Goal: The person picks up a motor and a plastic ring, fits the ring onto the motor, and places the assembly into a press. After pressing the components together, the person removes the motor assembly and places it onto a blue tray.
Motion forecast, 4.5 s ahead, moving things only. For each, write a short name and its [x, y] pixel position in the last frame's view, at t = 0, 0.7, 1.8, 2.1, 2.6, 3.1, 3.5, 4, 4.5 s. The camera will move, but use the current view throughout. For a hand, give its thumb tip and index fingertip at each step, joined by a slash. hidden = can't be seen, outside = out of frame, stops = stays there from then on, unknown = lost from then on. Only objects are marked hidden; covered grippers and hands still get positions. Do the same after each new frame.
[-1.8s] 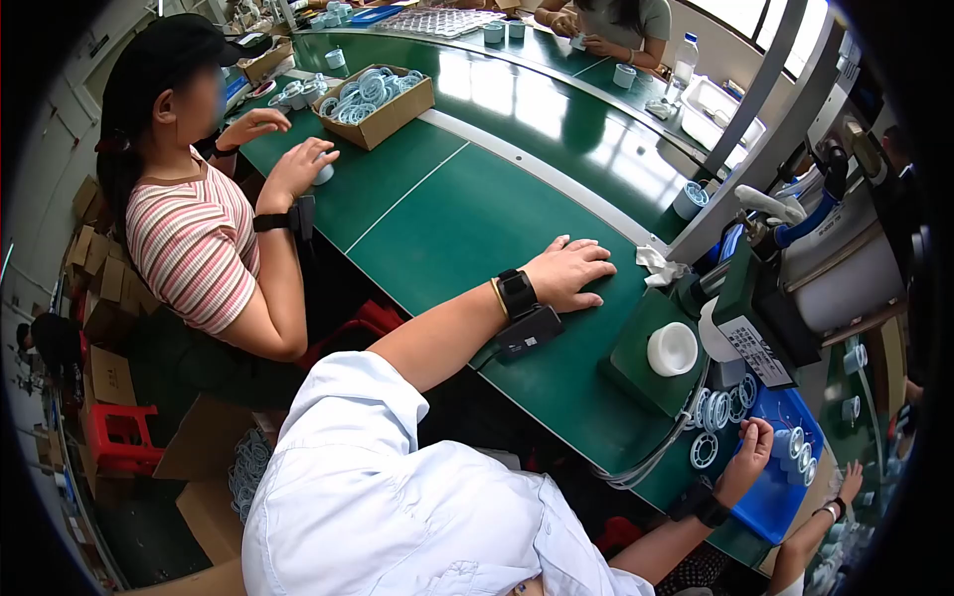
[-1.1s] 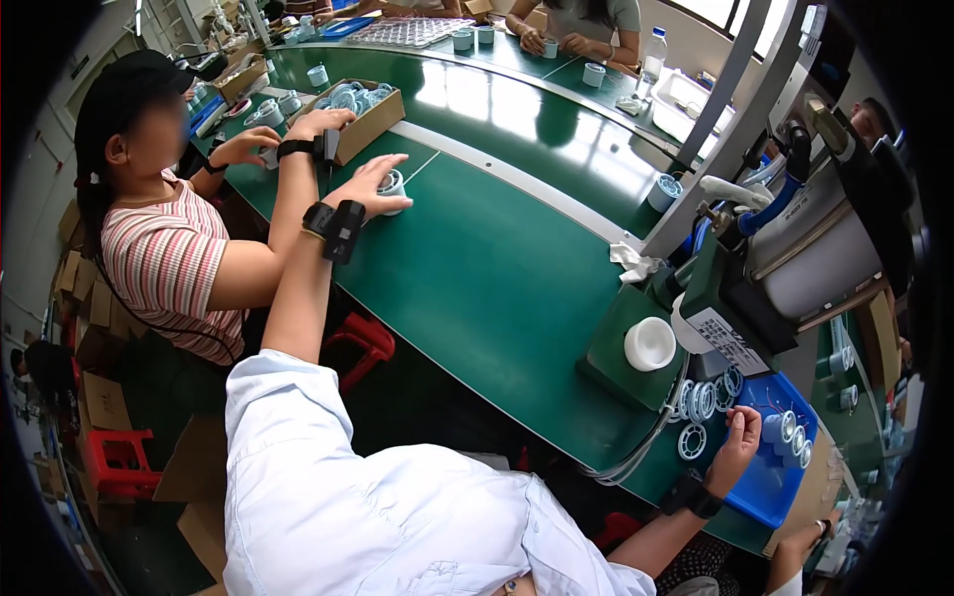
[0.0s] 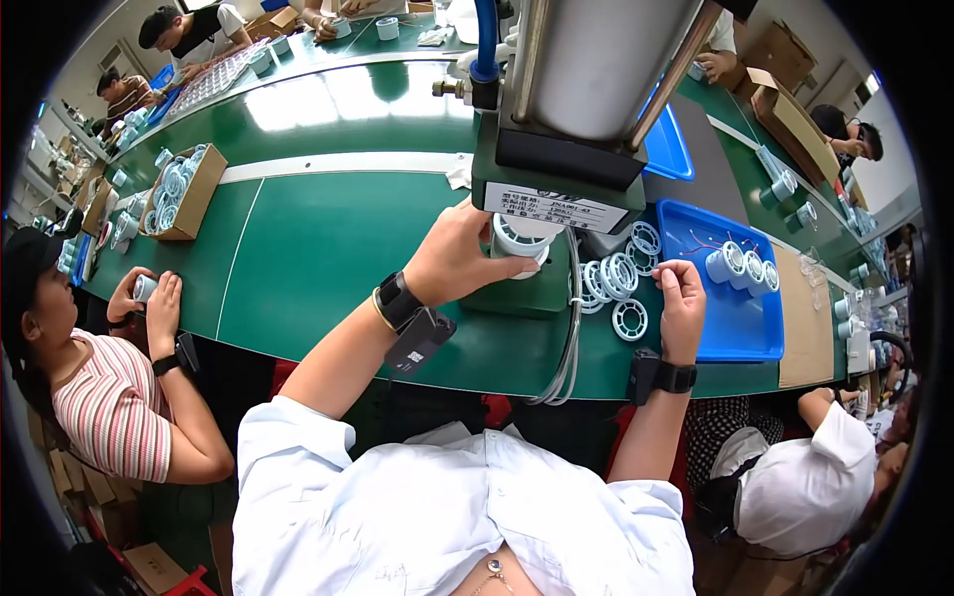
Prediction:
light blue cylindrical motor with ring: [520, 241] [529, 247] [705, 251] stops
light blue cylindrical motor with ring: hidden hidden hidden hidden [219, 251] [255, 240] [320, 249] [528, 230] [527, 245]
left hand: [528, 268]/[523, 213] [507, 259]/[499, 207] [444, 236]/[444, 208] [450, 240]/[450, 213] [453, 246]/[452, 216] [274, 223]/[257, 202] [333, 270]/[313, 223] [541, 258]/[527, 208] [505, 245]/[499, 204]

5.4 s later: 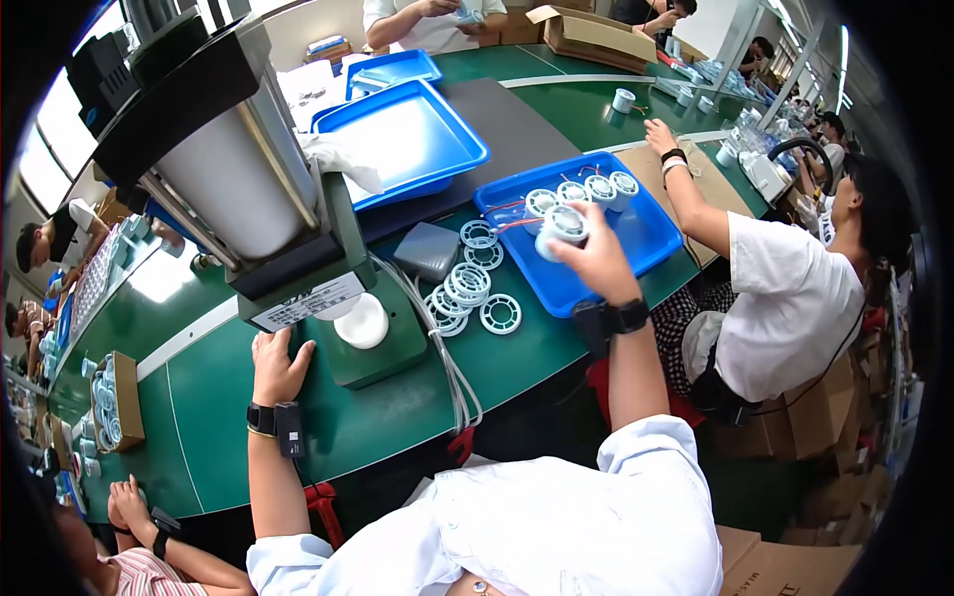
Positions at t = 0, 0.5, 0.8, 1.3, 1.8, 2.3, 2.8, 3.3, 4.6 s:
light blue cylindrical motor with ring: [560, 231] [635, 204] stops
light blue cylindrical motor with ring: hidden hidden [171, 412] [180, 408] [228, 371] [373, 303] [380, 310] [370, 309] [597, 231]
left hand: [308, 345]/[292, 317] [312, 344]/[294, 316] [320, 343]/[306, 314] [201, 409]/[171, 387] [251, 378]/[228, 358] [384, 328]/[352, 294] [311, 324]/[292, 296] [318, 335]/[299, 306] [244, 347]/[230, 328]
right hand: [551, 243]/[567, 208] [599, 210]/[607, 187] [471, 254]/[469, 255] [493, 243]/[494, 246] [483, 249]/[484, 251] [477, 255]/[476, 256] [447, 290]/[438, 267] [367, 327]/[360, 280] [501, 246]/[498, 250]

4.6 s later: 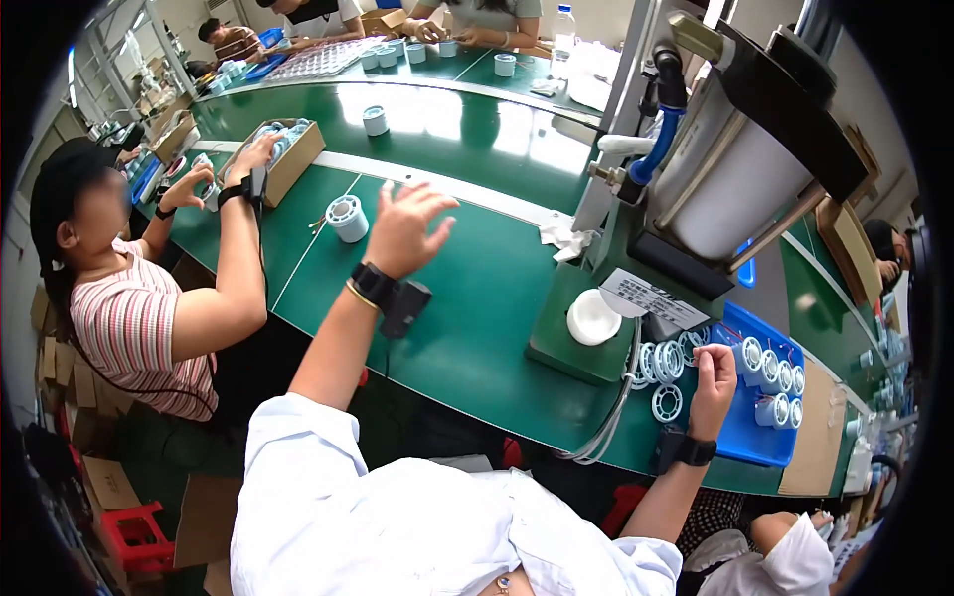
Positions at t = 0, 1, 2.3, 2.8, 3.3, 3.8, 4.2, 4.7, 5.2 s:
light blue cylindrical motor with ring: [347, 219] [597, 303] [697, 348] [762, 395] stops
light blue cylindrical motor with ring: hidden hidden hidden hidden hidden hidden hidden [253, 225] [321, 228]
left hand: [446, 231]/[448, 205] [597, 330]/[601, 277] [505, 283]/[514, 250] [500, 278]/[507, 247] [508, 287]/[518, 254] [511, 289]/[525, 259] [508, 289]/[523, 257] [509, 289]/[519, 252] [386, 217]/[388, 180]
right hand: [703, 352]/[699, 353] [688, 346]/[688, 336] [682, 349]/[706, 321] [757, 389]/[771, 378] [702, 357]/[696, 356] [717, 358]/[711, 358] [713, 356]/[706, 357] [711, 354]/[704, 356] unknown

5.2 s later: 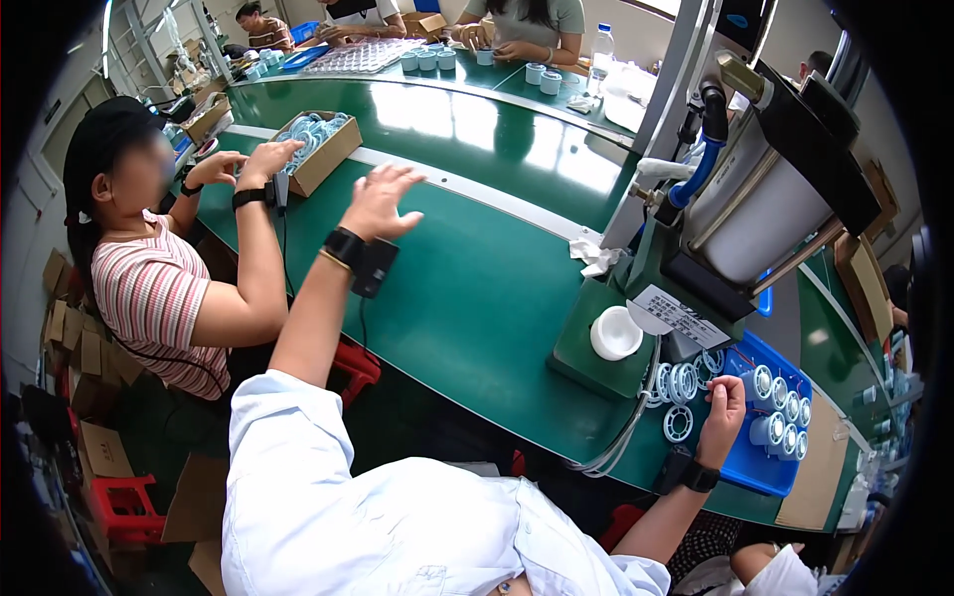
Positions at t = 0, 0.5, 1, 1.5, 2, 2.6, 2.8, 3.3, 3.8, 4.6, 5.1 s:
light blue cylindrical motor with ring: [353, 221] [425, 235] [624, 321] [606, 329] [611, 329] [751, 418] stops
left hand: [419, 218]/[424, 182] [431, 257]/[429, 217] [620, 347]/[632, 293] [557, 290]/[564, 263] [540, 301]/[549, 265] [526, 296]/[543, 264] [524, 293]/[539, 260] [537, 306]/[549, 270] [538, 308]/[552, 272] unknown

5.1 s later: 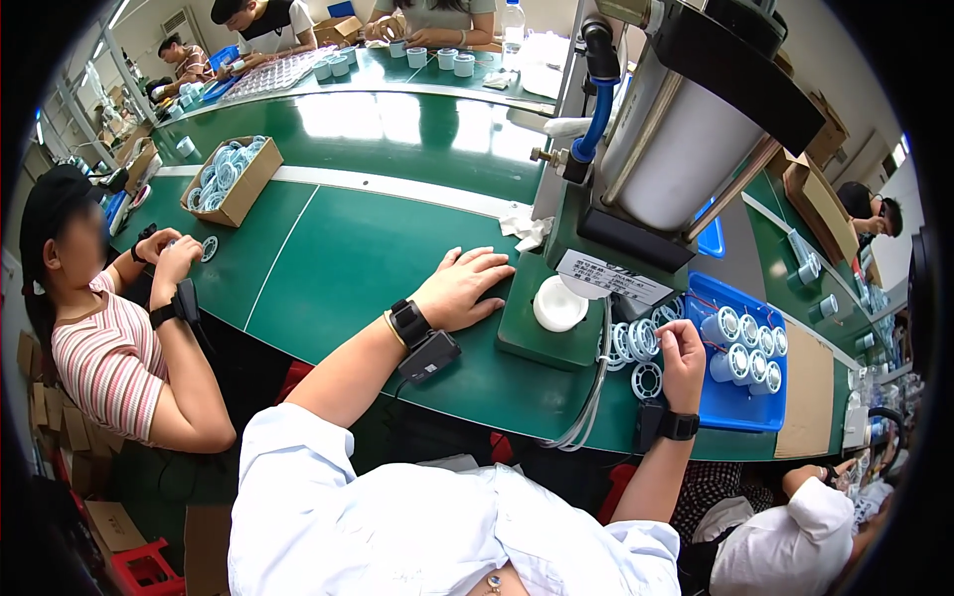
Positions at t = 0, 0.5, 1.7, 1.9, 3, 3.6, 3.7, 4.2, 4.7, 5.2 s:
light blue cylindrical motor with ring: hidden hidden hidden hidden hidden hidden hidden [208, 245] [208, 245] [344, 262]
left hand: [496, 303]/[507, 271] [496, 304]/[507, 271] [466, 294]/[481, 259] [466, 293]/[477, 258] [500, 308]/[507, 272] [500, 307]/[508, 271] [501, 307]/[508, 272] [499, 307]/[507, 270] [360, 208]/[354, 178] [358, 280]/[343, 233]

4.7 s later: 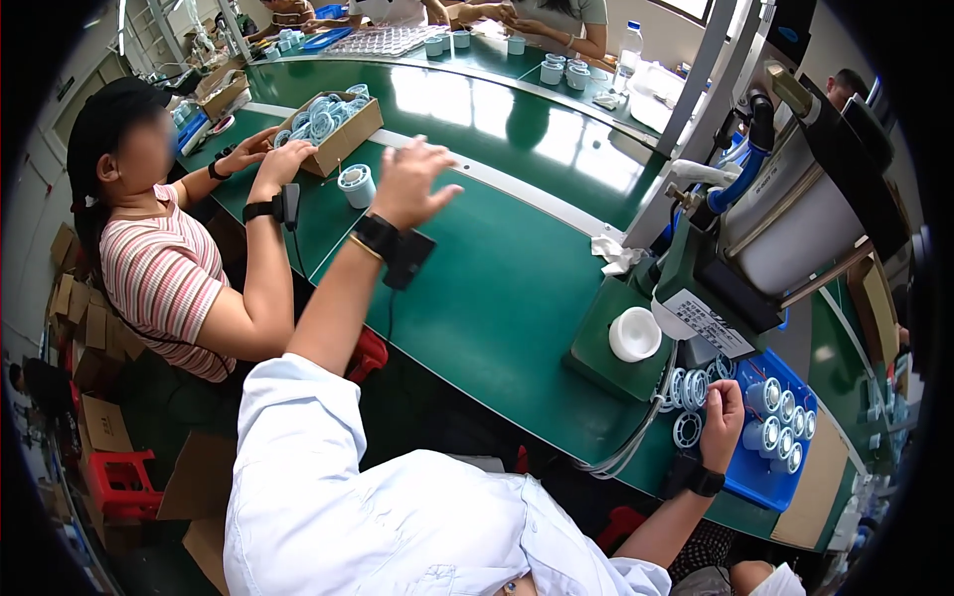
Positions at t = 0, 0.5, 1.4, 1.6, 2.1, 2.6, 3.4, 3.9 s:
light blue cylindrical motor with ring: [356, 185] [431, 240] [631, 326] [624, 331] [686, 337] [755, 426] stops
left hand: [453, 190]/[452, 160] [437, 262]/[431, 211] [622, 345]/[638, 295] [579, 273]/[582, 246] [556, 288]/[566, 259] [565, 296]/[576, 263] [573, 298]/[585, 265] [583, 290]/[599, 264]
right hand: [714, 389]/[710, 391] [713, 386]/[711, 387] [689, 372]/[694, 352] [680, 372]/[690, 348] [683, 339]/[709, 312] [757, 425]/[774, 411] [720, 384]/[716, 384] [721, 388]/[715, 387]

